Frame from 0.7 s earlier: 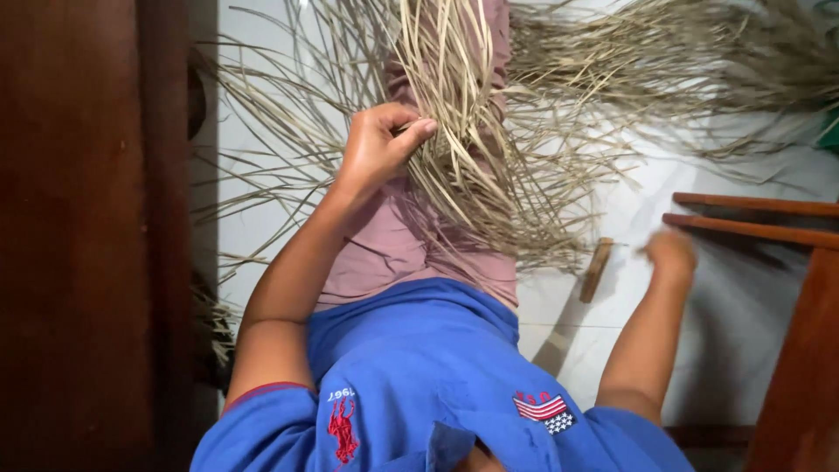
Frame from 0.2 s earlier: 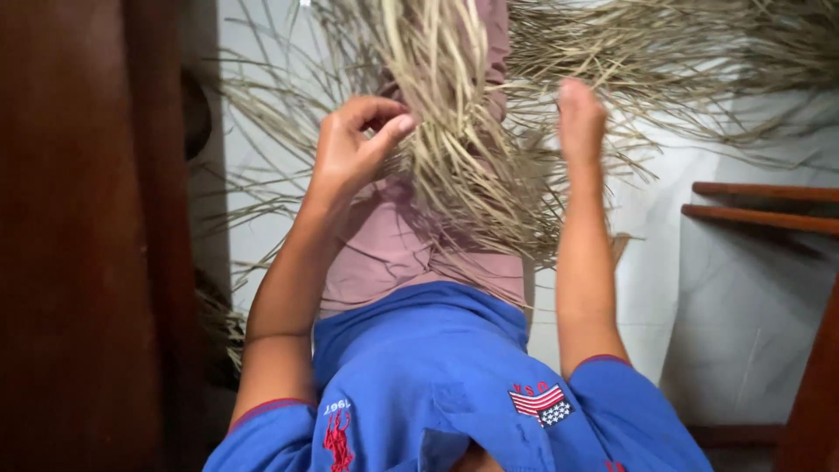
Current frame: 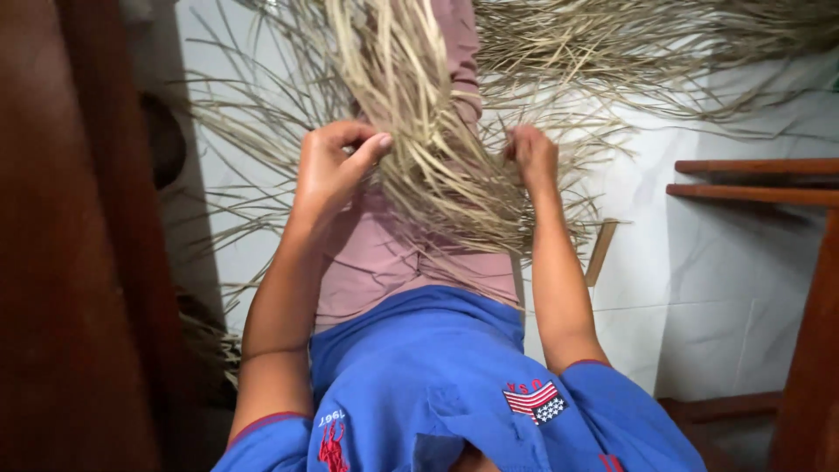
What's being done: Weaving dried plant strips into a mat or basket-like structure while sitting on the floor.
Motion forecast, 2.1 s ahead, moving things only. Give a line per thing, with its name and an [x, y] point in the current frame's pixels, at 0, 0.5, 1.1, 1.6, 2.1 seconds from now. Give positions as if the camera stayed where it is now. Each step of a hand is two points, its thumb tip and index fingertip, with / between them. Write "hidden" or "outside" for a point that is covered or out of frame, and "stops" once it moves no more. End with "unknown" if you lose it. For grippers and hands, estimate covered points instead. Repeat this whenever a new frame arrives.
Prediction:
partly woven bundle of dried plant strips: [417, 136] [420, 140] [434, 129] [453, 110] [491, 93]
left hand: [386, 145]/[383, 151] [387, 145]/[381, 149] [407, 134]/[394, 118] [409, 125]/[408, 109] [384, 95]/[385, 74]
right hand: [522, 129]/[513, 137] [552, 91]/[560, 106] [574, 60]/[573, 57] [627, 23]/[625, 13] outside

